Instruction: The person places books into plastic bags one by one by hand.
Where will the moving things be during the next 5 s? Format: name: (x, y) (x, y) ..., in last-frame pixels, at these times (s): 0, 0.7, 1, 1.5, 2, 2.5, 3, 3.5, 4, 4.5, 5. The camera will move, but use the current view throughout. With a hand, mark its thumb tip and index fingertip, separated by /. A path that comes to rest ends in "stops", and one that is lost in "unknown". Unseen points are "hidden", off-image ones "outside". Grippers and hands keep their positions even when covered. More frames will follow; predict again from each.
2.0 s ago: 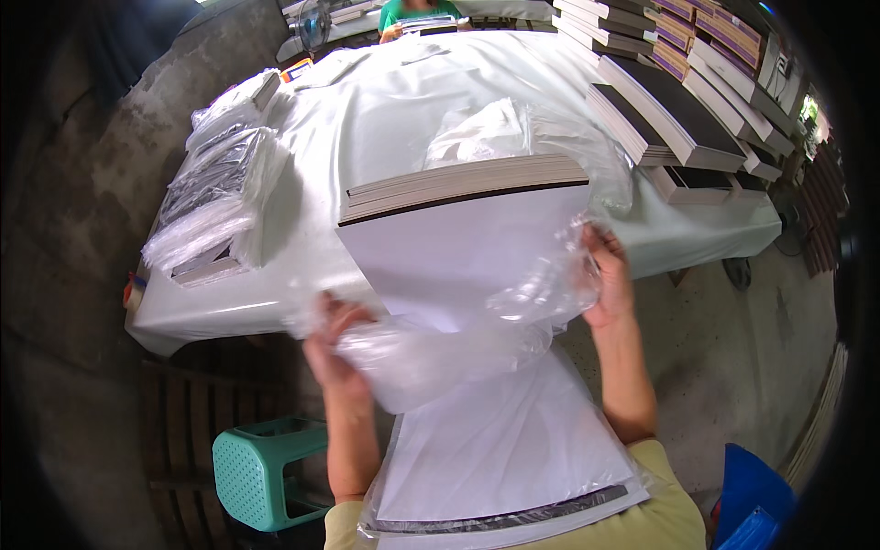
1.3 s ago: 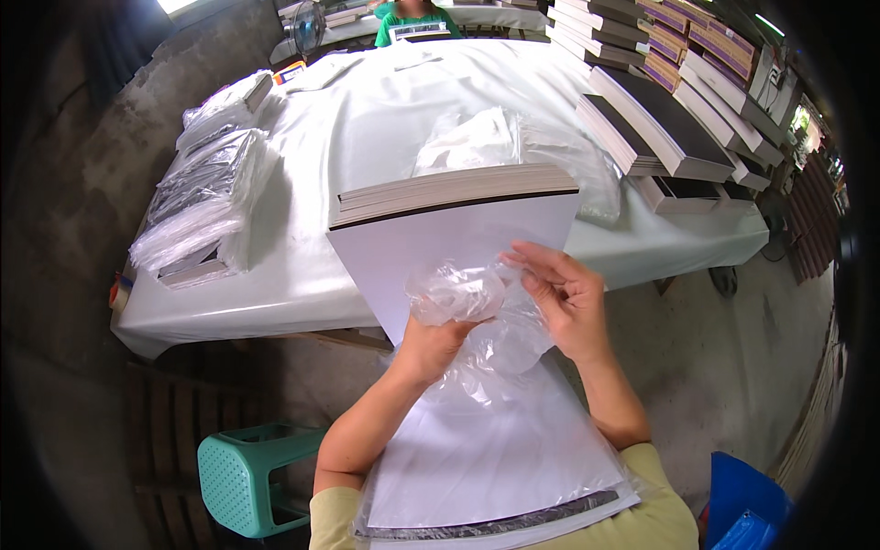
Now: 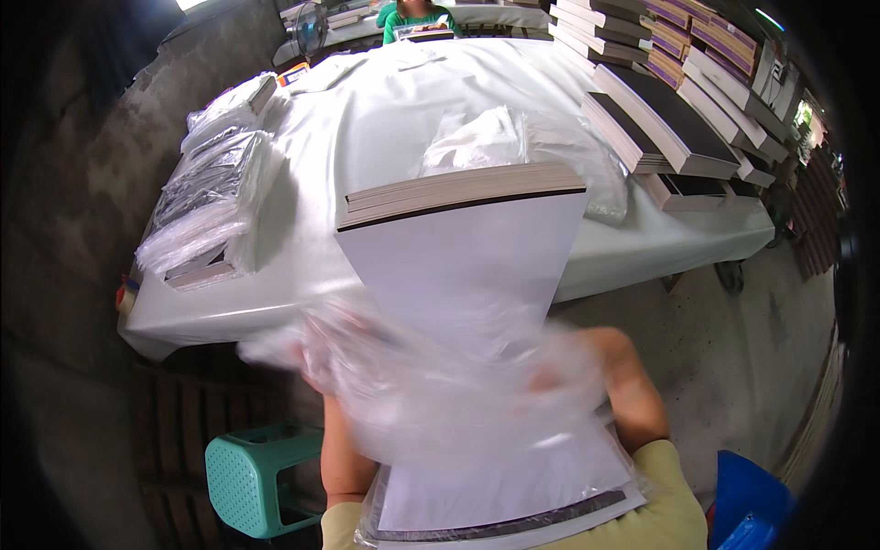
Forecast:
black-and-white board: (462, 268) (462, 268) (461, 283) (474, 374) (491, 435) stops
clear plastic bag: (454, 385) (438, 315) (458, 261) (482, 371) (492, 442) (495, 451) stops
clear plastic bag: hidden hidden hidden hidden hidden hidden (460, 323) (479, 299) (473, 309) (485, 344) (538, 335)
clear plastic bag: hidden hidden hidden (349, 354) (373, 352) (350, 364) (362, 348) (305, 350) (350, 352) hidden hidden
left hand: (336, 361)/(370, 319) (335, 338)/(308, 293) (347, 281)/(326, 246) (373, 381)/(383, 352) (396, 354)/(397, 354) (280, 372)/(337, 305) (472, 311)/(464, 284) (209, 331)/(225, 326) (494, 291)/(488, 269) (484, 329)/(478, 318) (374, 367)/(416, 344)
right hand: (595, 349)/(542, 327) (566, 303)/(568, 240) (598, 235)/(586, 192) (597, 313)/(583, 289) (545, 335)/(540, 331) (555, 355)/(547, 332) (485, 279)/(466, 241) (580, 256)/(581, 245) (516, 273)/(522, 259) (531, 258)/(507, 265) (640, 287)/(582, 236)

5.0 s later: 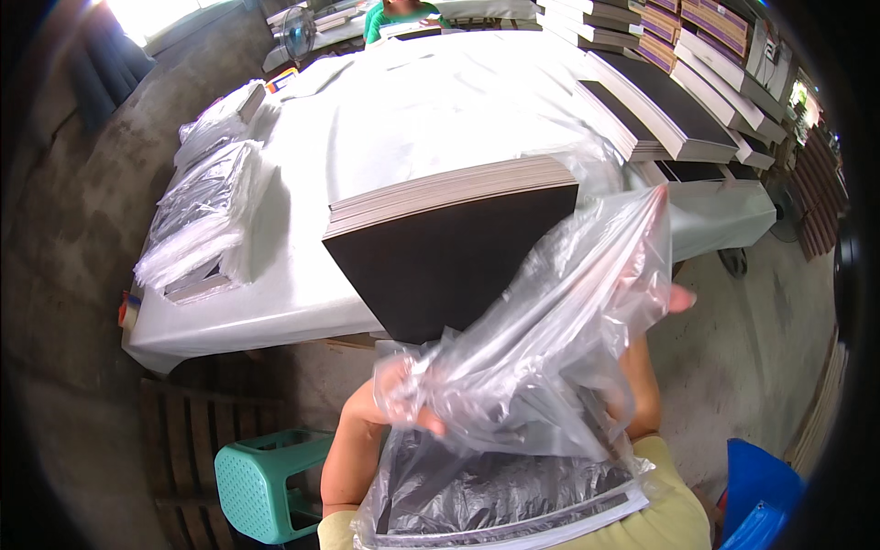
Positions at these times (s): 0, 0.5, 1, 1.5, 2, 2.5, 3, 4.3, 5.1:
black-and-white board: (451, 264) (451, 264) (451, 264) (470, 318) (493, 419) (499, 432) (501, 437) (491, 451) (491, 451)
clear plastic bag: (543, 337) (502, 346) (467, 293) (475, 327) (496, 422) (500, 442) (503, 444) (490, 453) (490, 453)
clear plastic bag: hidden hidden hidden hidden hidden hidden hidden (438, 328) (442, 347)
clear plastic bag: hidden hidden (372, 362) (334, 377) (380, 373) (375, 393) (339, 392) (362, 311) (373, 338)
left hand: (373, 372)/(416, 348) (330, 368)/(371, 340) (348, 296)/(332, 274) (340, 335)/(325, 316) (407, 395)/(416, 373) (361, 352)/(370, 359) (431, 390)/(426, 377) (387, 316)/(374, 305) (409, 343)/(402, 336)
right hand: (649, 289)/(587, 234) (609, 340)/(592, 270) (596, 262)/(592, 219) (613, 262)/(621, 252) (592, 375)/(577, 343) (567, 332)/(566, 324) (546, 361)/(547, 343) (471, 301)/(471, 296) (460, 303)/(448, 271)

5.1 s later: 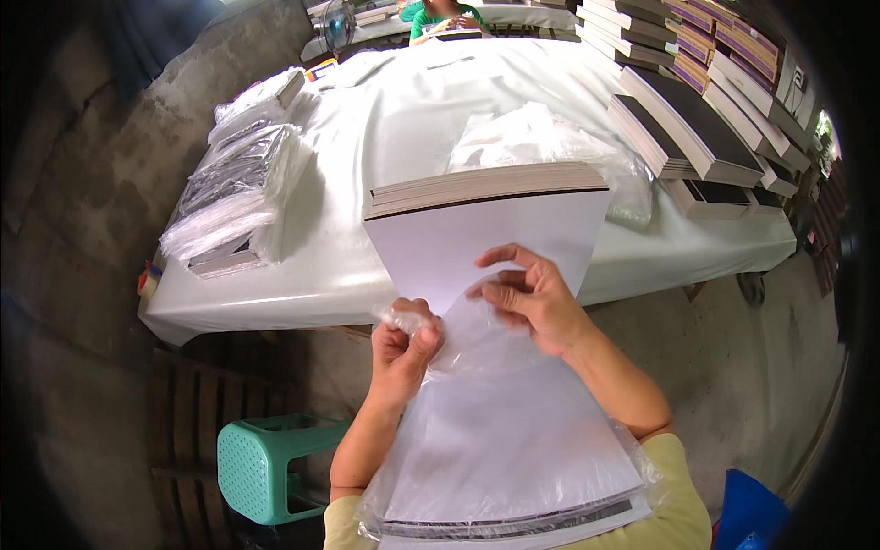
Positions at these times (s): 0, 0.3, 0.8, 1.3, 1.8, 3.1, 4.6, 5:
black-and-white board: (481, 254) (481, 254) (481, 254) (481, 254) (481, 254) (502, 270) (515, 427) (515, 427)
clear plastic bag: (467, 337) (491, 315) (482, 319) (479, 335) (453, 361) (494, 258) (514, 437) (514, 437)
clear plastic bag: (401, 323) (387, 357) (433, 296) (372, 297) (323, 326) (380, 317) (415, 339) (478, 331)
left hand: (437, 330)/(429, 324) (510, 330)/(492, 279) (480, 290)/(470, 292) (356, 275)/(383, 266) (296, 320)/(331, 285) (362, 279)/(360, 257) (371, 324)/(394, 256) (500, 321)/(476, 257)
right hand: (489, 295)/(478, 265) (494, 298)/(498, 269) (517, 269)/(522, 270) (596, 381)/(541, 336) (590, 403)/(567, 388) (607, 217)/(621, 202) (532, 341)/(522, 291) (505, 279)/(505, 260)

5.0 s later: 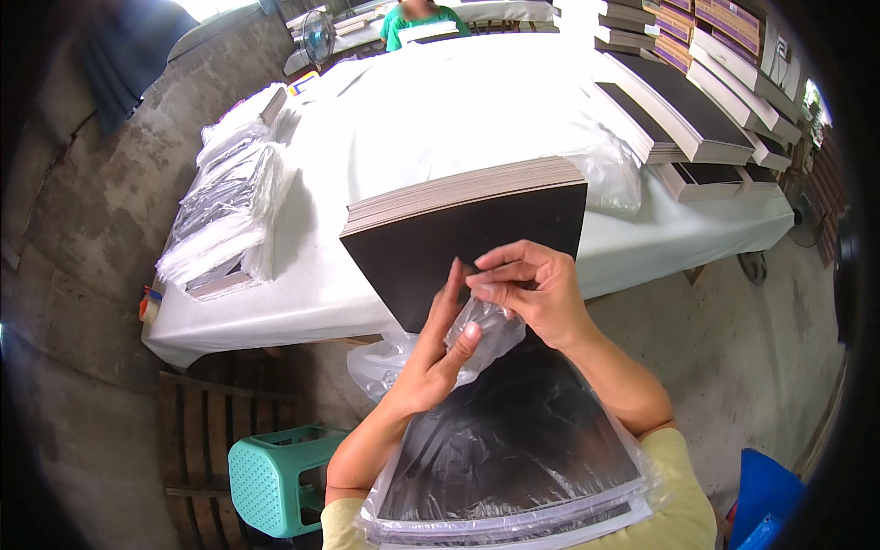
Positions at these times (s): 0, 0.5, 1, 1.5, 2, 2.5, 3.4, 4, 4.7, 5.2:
black-and-white board: (467, 247) (467, 247) (467, 247) (467, 247) (467, 247) (467, 247) (471, 279) (492, 376) (508, 414) (508, 414)
clear plastic bag: (461, 341) (471, 324) (495, 344) (498, 355) (493, 350) (442, 382) (472, 254) (498, 365) (515, 422) (515, 422)
left hand: (482, 329)/(455, 265) (482, 313)/(472, 275) (491, 341)/(483, 338) (407, 339)/(437, 353) (296, 348)/(345, 325) (333, 375)/(389, 314) (345, 288)/(330, 238) (400, 375)/(405, 372) (408, 371)/(409, 370) (378, 361)/(377, 366)
right hand: (484, 287)/(483, 267) (493, 296)/(495, 268) (550, 265)/(535, 268) (586, 318)/(573, 339) (652, 281)/(632, 308) (576, 419)/(522, 391) (602, 234)/(598, 185) (640, 339)/(629, 314) (567, 331)/(568, 328) (549, 177)/(546, 154)

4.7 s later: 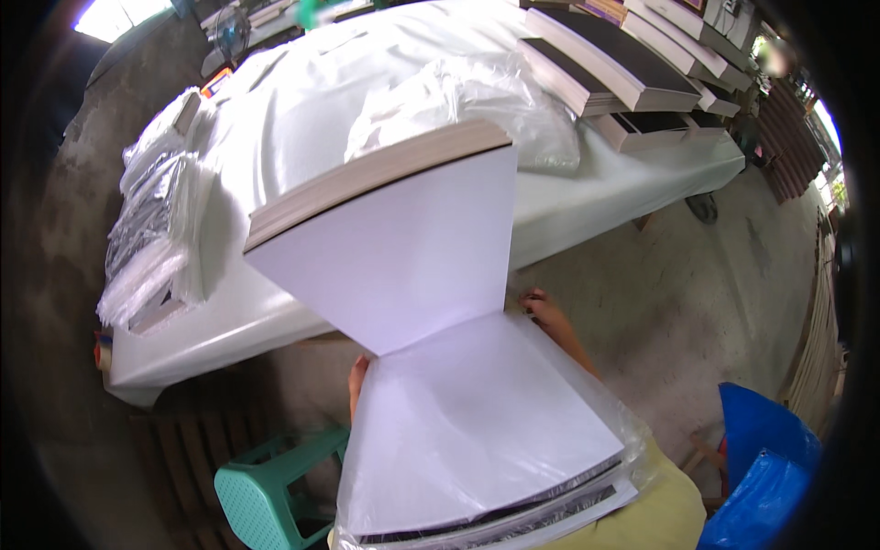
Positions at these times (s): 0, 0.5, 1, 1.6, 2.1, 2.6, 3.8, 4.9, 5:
bunch of clear plastic bags: hidden (467, 107) (463, 122) (464, 126) (480, 92) (588, 87) (381, 287) (387, 301) (389, 300)
left hand: (365, 361)/(366, 360) (332, 357)/(332, 361) (346, 375)/(342, 371) (361, 377)/(354, 369) (351, 380)/(343, 369) (295, 346)/(265, 302) (392, 264)/(405, 237) (404, 280)/(399, 256) (400, 274)/(401, 256)
right hand: (520, 300)/(521, 296) (483, 143)/(478, 120) (475, 131)/(477, 127) (438, 142)/(435, 141) (501, 28)/(495, 36) outside (421, 277)/(446, 211) (434, 238)/(416, 186) (432, 235)/(412, 190)

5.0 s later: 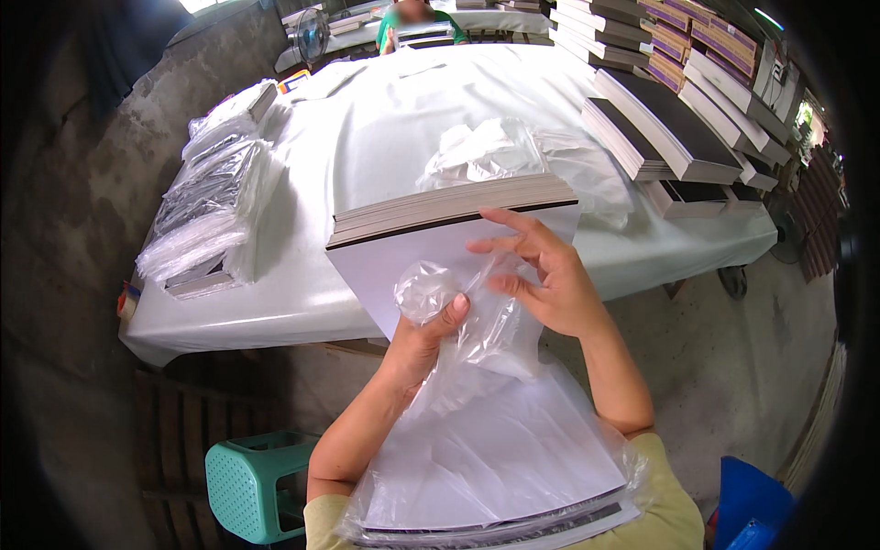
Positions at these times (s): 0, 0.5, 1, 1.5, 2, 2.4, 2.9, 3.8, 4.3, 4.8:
black-and-white board: (457, 278) (457, 278) (457, 278) (457, 278) (457, 278) (457, 278) (457, 278) (457, 278) (461, 316) (493, 401)
bunch of clear plastic bags: (447, 316) (302, 387) (420, 336) (409, 335) (293, 373) (290, 360) (283, 356) (334, 356) (320, 354) (375, 363)
clear plastic bag: hidden (467, 341) (495, 321) (476, 340) (468, 367) (436, 405) (419, 378) (469, 304) (457, 297) (496, 401)
left hand: (464, 293)/(460, 280) (268, 380)/(254, 375) (507, 341)/(480, 285) (479, 329)/(474, 315) (311, 407)/(334, 355) (341, 379)/(358, 322) (293, 401)/(320, 323) (353, 324)/(332, 295) (328, 320)/(320, 299) (396, 375)/(400, 362)
right hand: (498, 264)/(489, 222) (579, 273)/(578, 246) (503, 308)/(511, 302) (502, 299)/(508, 323) (614, 254)/(581, 276) (550, 421)/(536, 409) (559, 364)/(505, 347) (581, 285)/(584, 240) (598, 253)/(601, 241) (571, 351)/(559, 326)

